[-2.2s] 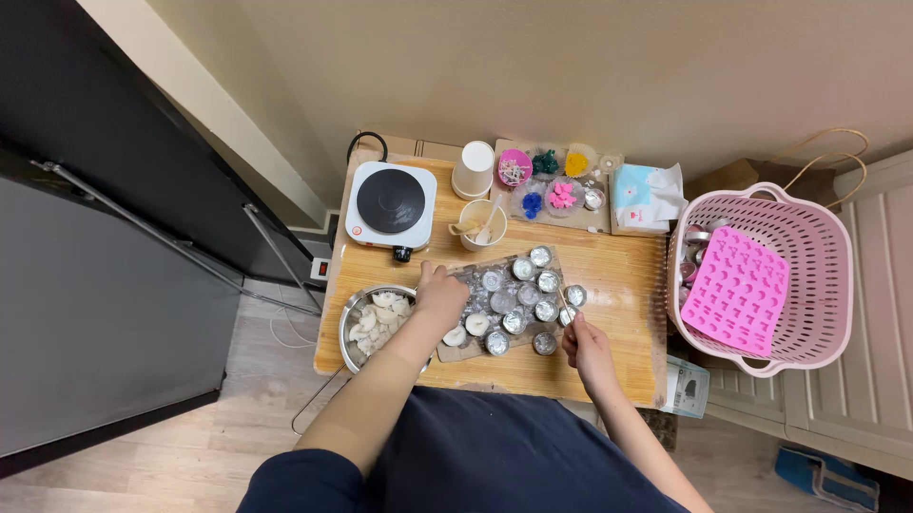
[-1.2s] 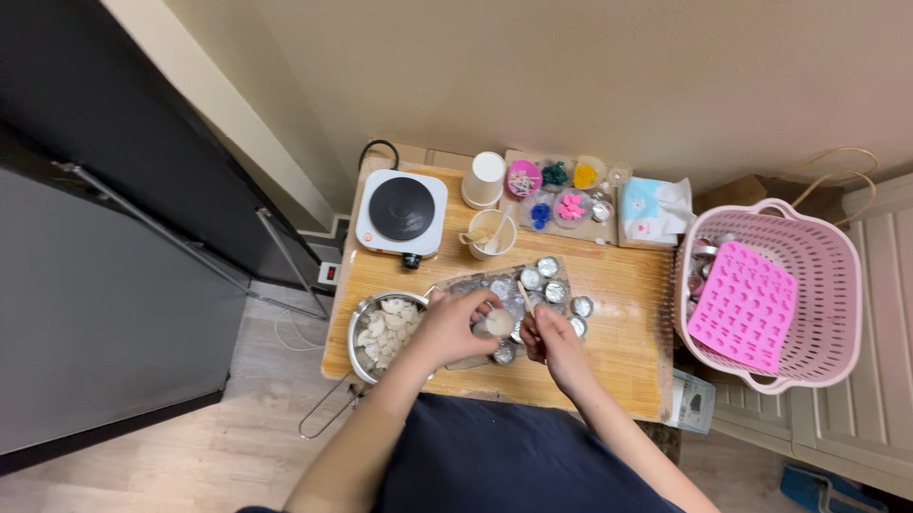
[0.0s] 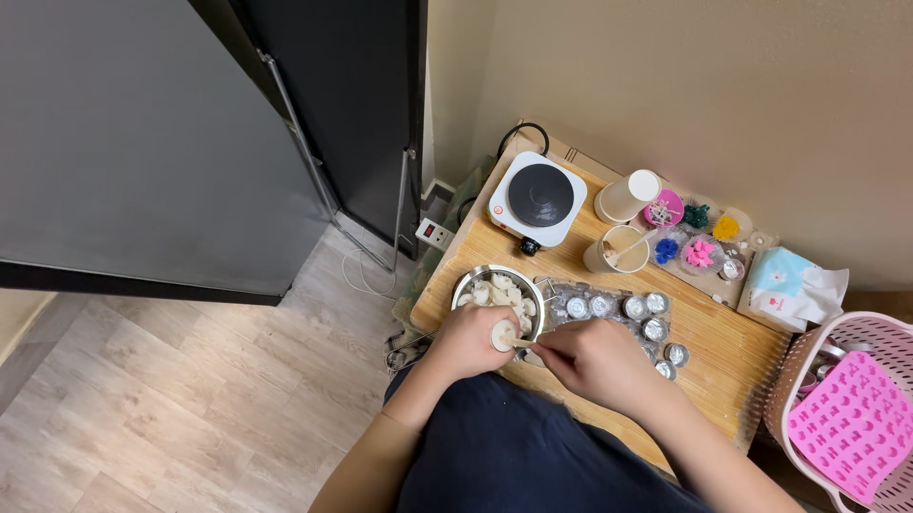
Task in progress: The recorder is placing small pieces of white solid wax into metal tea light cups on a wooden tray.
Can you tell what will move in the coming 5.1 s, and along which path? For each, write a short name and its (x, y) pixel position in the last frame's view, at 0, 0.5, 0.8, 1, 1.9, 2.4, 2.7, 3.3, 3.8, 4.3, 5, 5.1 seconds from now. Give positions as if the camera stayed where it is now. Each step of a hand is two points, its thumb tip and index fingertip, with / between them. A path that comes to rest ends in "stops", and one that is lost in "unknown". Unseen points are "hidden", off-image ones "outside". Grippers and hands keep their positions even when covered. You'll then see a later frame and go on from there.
wooden craft stick: (522, 343) (514, 348) (508, 344) (508, 343) (514, 336) (506, 336) (504, 325) (514, 324) (515, 333) stops
clear tea light cup: (504, 335) (499, 339) (497, 337) (497, 335) (501, 330) (497, 324) (485, 319) (488, 319) (493, 325) stops
left hand: (514, 348)/(514, 333) (511, 342)/(509, 335) (510, 341)/(507, 334) (511, 338)/(507, 332) (525, 341)/(515, 331) (512, 343)/(503, 322) (487, 334)/(483, 309) (497, 328)/(497, 310) (497, 332)/(502, 316) (494, 333)/(505, 321) (505, 333)/(506, 322) (511, 335)/(509, 323)
right hand: (539, 357)/(540, 355) (526, 361)/(533, 362) (519, 356)/(530, 360) (517, 354)/(519, 353) (518, 343)/(515, 344) (516, 341)/(509, 344) (520, 333)/(514, 342) (532, 333)/(534, 330) (529, 349)/(533, 346) (523, 350)/(529, 354) (516, 344)/(524, 349) (517, 345)/(521, 346)

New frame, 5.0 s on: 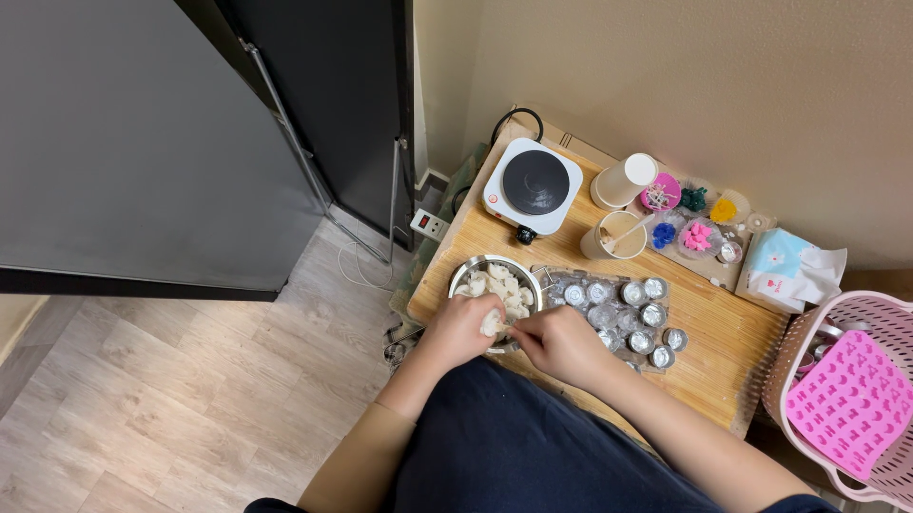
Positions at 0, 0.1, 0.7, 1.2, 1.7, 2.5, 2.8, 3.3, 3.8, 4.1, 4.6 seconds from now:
wooden craft stick: (506, 329) (507, 329) (506, 329) (511, 331) (503, 329) (506, 311) (505, 306) (498, 318) (489, 313) (499, 299) (510, 322)
clear tea light cup: (492, 322) (494, 322) (495, 321) (498, 322) (491, 316) (472, 309) (480, 310) (487, 308) (485, 304) (482, 302) (472, 298)
left hand: (500, 325)/(501, 315) (506, 328)/(504, 316) (502, 322)/(502, 314) (521, 329)/(508, 315) (506, 323)/(499, 308) (474, 323)/(469, 298) (490, 322)/(491, 293) (486, 317)/(495, 290) (486, 315)/(489, 283) (495, 313)/(494, 280) (487, 316)/(484, 281)
right hand: (511, 336)/(519, 341) (512, 337)/(517, 338) (515, 329)/(516, 342) (518, 332)/(517, 339) (510, 332)/(507, 333) (516, 320)/(518, 316) (521, 315)/(522, 312) (509, 324)/(512, 329) (501, 317)/(495, 333) (521, 310)/(511, 322) (533, 336)/(528, 328)

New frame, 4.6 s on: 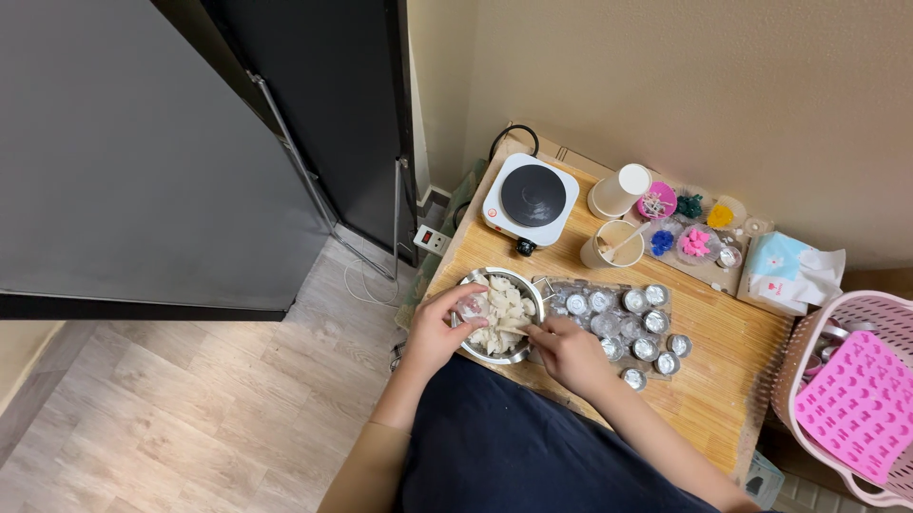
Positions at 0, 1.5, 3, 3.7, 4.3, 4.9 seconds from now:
wooden craft stick: (511, 329) (504, 322) (515, 332) (541, 335) (604, 334) (612, 310)
clear tea light cup: (472, 306) (488, 312) (472, 301) (486, 308) (578, 339) (608, 330)
left hand: (487, 324)/(483, 289) (489, 324)/(500, 292) (489, 322)/(478, 282) (502, 331)/(495, 295) (575, 364)/(584, 313) (528, 339)/(536, 319)
right hand: (533, 343)/(528, 335) (529, 337)/(522, 326) (533, 345)/(529, 331) (553, 343)/(553, 344) (590, 339)/(593, 344) (613, 324)/(618, 326)

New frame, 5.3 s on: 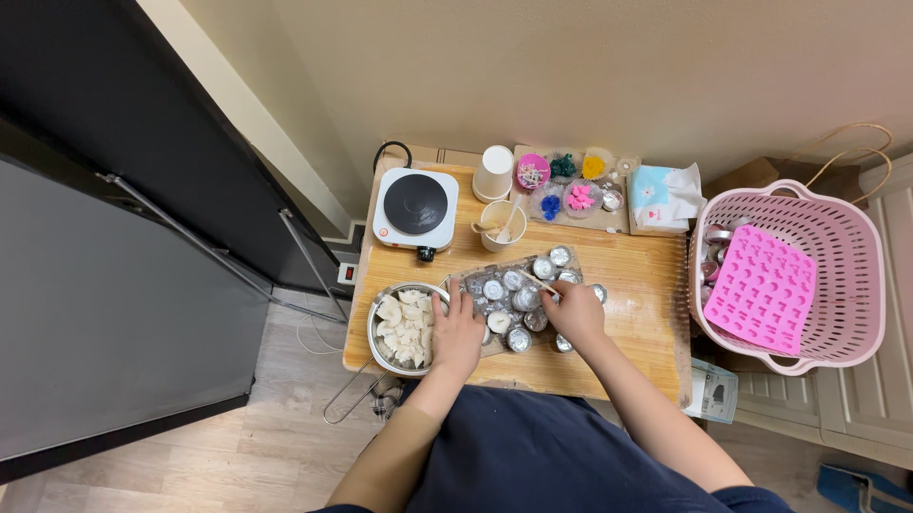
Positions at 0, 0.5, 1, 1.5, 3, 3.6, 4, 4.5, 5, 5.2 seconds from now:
wooden craft stick: (539, 282) (534, 288) (452, 306) (423, 333) (433, 334) (434, 343) stops
clear tea light cup: (484, 335) (488, 334) (438, 327) (404, 330) (417, 332) (417, 335) (420, 337) stops
left hand: (470, 330)/(470, 320) (490, 351)/(485, 323) (449, 341)/(445, 314) (428, 337)/(416, 315) (437, 331)/(424, 318) (435, 338)/(426, 324) (433, 336)/(429, 326) (435, 342)/(430, 330) stops
right hand: (540, 292)/(547, 296) (532, 299)/(545, 308) (463, 316)/(463, 343) (441, 335)/(441, 343) (445, 339)/(457, 337) (450, 349)/(462, 346) (449, 352)/(455, 350) (446, 353)/(455, 355) (439, 355)/(451, 356) (436, 354)/(447, 355)

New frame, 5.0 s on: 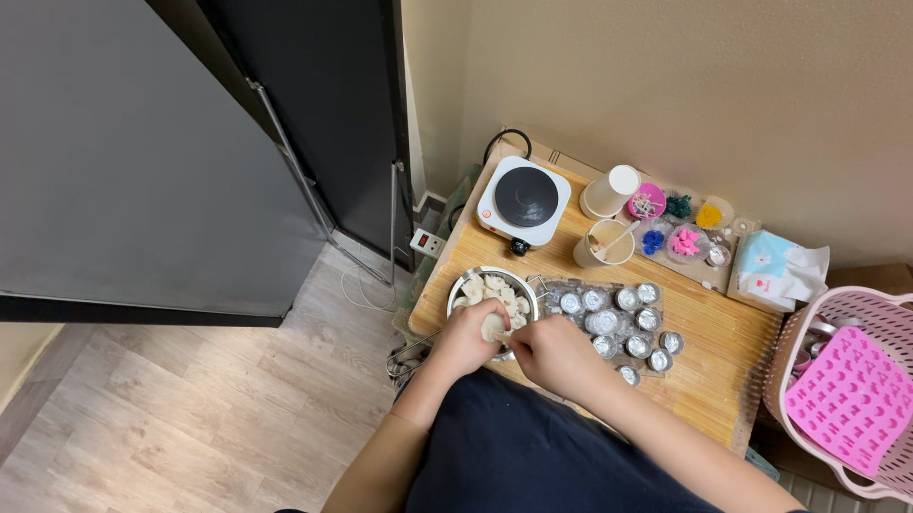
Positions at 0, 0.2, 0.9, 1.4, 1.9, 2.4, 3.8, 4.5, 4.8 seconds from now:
clear tea light cup: (492, 328) (493, 327) (493, 323) (497, 339) (489, 324) (473, 312) (483, 321) (489, 325) (491, 328)
left hand: (502, 335)/(506, 322) (506, 335)/(507, 322) (515, 336)/(507, 321) (504, 348)/(509, 335) (508, 338)/(492, 314) (482, 327)/(477, 302) (502, 334)/(491, 309) (498, 338)/(501, 321) (500, 342)/(502, 324)
right hand: (512, 347)/(522, 352) (509, 346)/(518, 351) (510, 339)/(508, 348) (511, 345)/(509, 351) (505, 333)/(502, 343) (514, 328)/(521, 327) (523, 334)/(527, 332) (530, 347)/(523, 338) (528, 348)/(527, 346)

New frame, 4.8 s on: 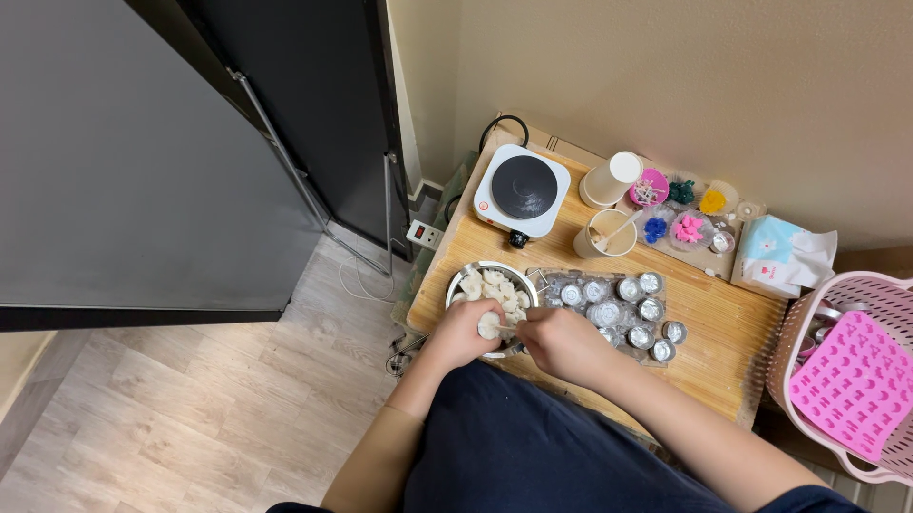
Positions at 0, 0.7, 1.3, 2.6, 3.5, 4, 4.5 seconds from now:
left hand: (499, 339)/(501, 320) (494, 339)/(499, 324) (495, 342)/(501, 322) (483, 335)/(475, 313) (499, 336)/(495, 314) (498, 329)/(493, 305) (506, 341)/(497, 324)
right hand: (528, 345)/(527, 343) (521, 341)/(519, 339) (514, 337)/(514, 334) (514, 335)/(511, 335) (519, 339)/(525, 336) (509, 335)/(512, 356) (505, 336)/(507, 346)

